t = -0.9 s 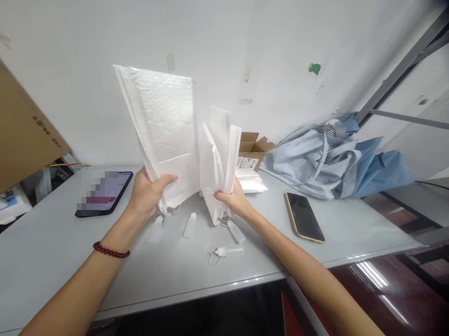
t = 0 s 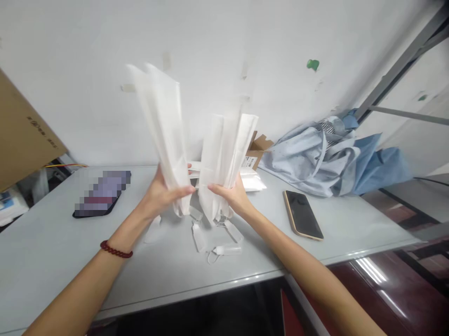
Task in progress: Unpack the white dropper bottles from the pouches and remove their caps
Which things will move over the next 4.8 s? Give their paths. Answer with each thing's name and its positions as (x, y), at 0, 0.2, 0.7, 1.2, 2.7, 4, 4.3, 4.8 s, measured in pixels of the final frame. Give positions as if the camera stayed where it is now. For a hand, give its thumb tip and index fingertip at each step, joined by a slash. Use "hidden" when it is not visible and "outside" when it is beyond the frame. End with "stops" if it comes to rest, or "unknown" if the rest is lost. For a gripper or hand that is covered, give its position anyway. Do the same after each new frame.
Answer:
bunch of white padded pouches: (179, 154) (203, 161) (187, 153) (173, 145) (181, 148) (152, 132) (124, 130) (200, 181)
left hand: (197, 190)/(189, 162) (208, 199)/(202, 167) (200, 194)/(199, 171) (190, 187)/(189, 165) (192, 185)/(197, 174) (181, 173)/(174, 163) (161, 163)/(151, 154) (203, 196)/(202, 178)
right hand: (208, 186)/(221, 158) (200, 189)/(213, 155) (191, 188)/(206, 156) (196, 183)/(203, 156) (190, 194)/(207, 147) (196, 186)/(207, 175) (204, 199)/(204, 197) (207, 173)/(203, 168)

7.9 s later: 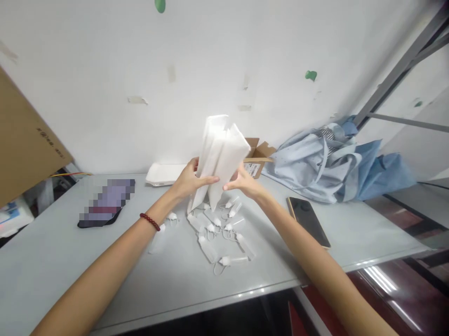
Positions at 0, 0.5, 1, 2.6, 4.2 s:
bunch of white padded pouches: (219, 161) (210, 158) (203, 153) (201, 146) (188, 144)
left hand: (218, 178)/(209, 159) (211, 177)/(195, 157) (204, 165)/(204, 144) (208, 166)/(200, 139) (203, 158)/(195, 142)
right hand: (224, 189)/(226, 151) (205, 190)/(201, 157) (206, 157)/(213, 142) (213, 142)/(225, 135) (190, 173)/(197, 143)

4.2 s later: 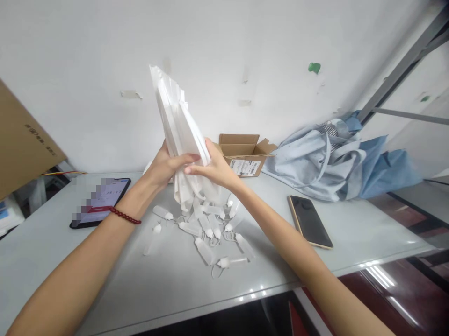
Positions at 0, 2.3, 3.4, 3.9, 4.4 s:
bunch of white padded pouches: (182, 140) (194, 148) (174, 158) (182, 167) (185, 167)
left hand: (199, 154)/(191, 138) (198, 163)/(201, 153) (143, 161)/(142, 163) (153, 176)/(155, 176) (160, 187)/(157, 173)
right hand: (185, 170)/(192, 139) (200, 146)/(209, 137) (209, 168)/(210, 166) (208, 172)/(210, 173) (210, 178)/(214, 183)

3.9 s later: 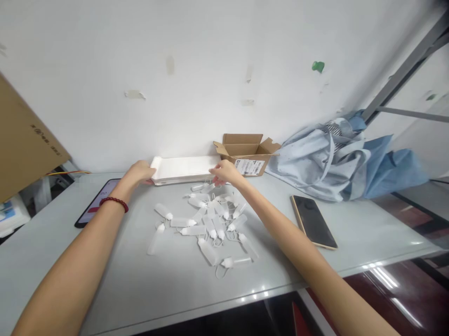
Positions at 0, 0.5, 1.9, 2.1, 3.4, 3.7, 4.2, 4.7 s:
pile of white dropper bottles: (210, 222) (210, 222) (211, 214) (215, 215) (235, 197) (242, 196) (243, 193) (243, 187)
left hand: (156, 175)/(158, 175) (163, 187)/(160, 173) (198, 219)/(195, 201) (181, 239)/(187, 188) (222, 201)/(208, 181) (236, 205)/(226, 184) (218, 198)/(218, 190) (203, 204)/(205, 198)
right hand: (210, 172)/(213, 173) (213, 178)/(217, 183) (220, 274)/(216, 221) (231, 315)/(216, 246) (244, 227)/(252, 192) (243, 221)/(254, 188) (249, 208)/(259, 184) (246, 191)/(234, 191)

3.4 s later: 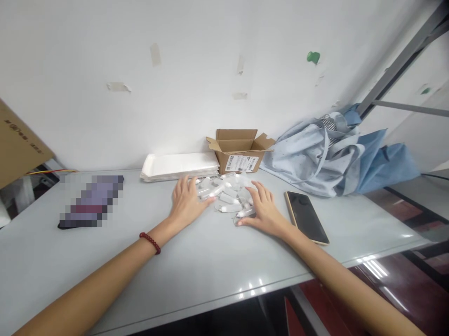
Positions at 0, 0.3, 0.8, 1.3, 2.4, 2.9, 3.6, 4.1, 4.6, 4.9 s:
pile of white dropper bottles: (227, 194) (234, 193) (235, 191) (245, 187) stops
handful of white dropper bottles: hidden hidden hidden hidden (237, 199) (244, 183) (256, 178) (248, 183) (205, 196) (206, 202)
white dropper bottle: hidden hidden (216, 201) (216, 201) (201, 206) (209, 205) (225, 195) (207, 195) (196, 198) hidden
left hand: (214, 198)/(200, 179) (229, 202)/(219, 182) (209, 196)/(210, 188) (194, 202)/(196, 196) (203, 210)/(207, 202) (206, 208)/(212, 206) (228, 202)/(232, 199) (209, 200)/(209, 195) (203, 209)/(203, 215) (195, 217)/(191, 231)
right hand: (237, 224)/(245, 189) (235, 219)/(247, 185) (242, 206)/(252, 180) (238, 188)/(227, 188) (244, 210)/(239, 207) (235, 192)/(237, 191) (243, 182)/(248, 177) (234, 191)/(239, 180) (197, 199)/(203, 193) (194, 222)/(201, 204)

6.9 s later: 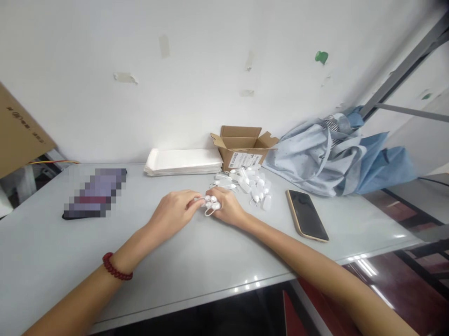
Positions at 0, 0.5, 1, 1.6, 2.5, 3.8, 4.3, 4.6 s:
handful of white dropper bottles: (212, 203) (210, 201) (209, 208) (211, 201) (213, 204) (214, 200) (213, 202) (202, 215)
left hand: (202, 201)/(201, 204) (199, 199)/(196, 205) (203, 205)/(198, 216) (202, 207)/(195, 221) (207, 203)/(199, 215) (205, 203)/(205, 206) (203, 203)/(200, 211) (204, 197)/(200, 211)

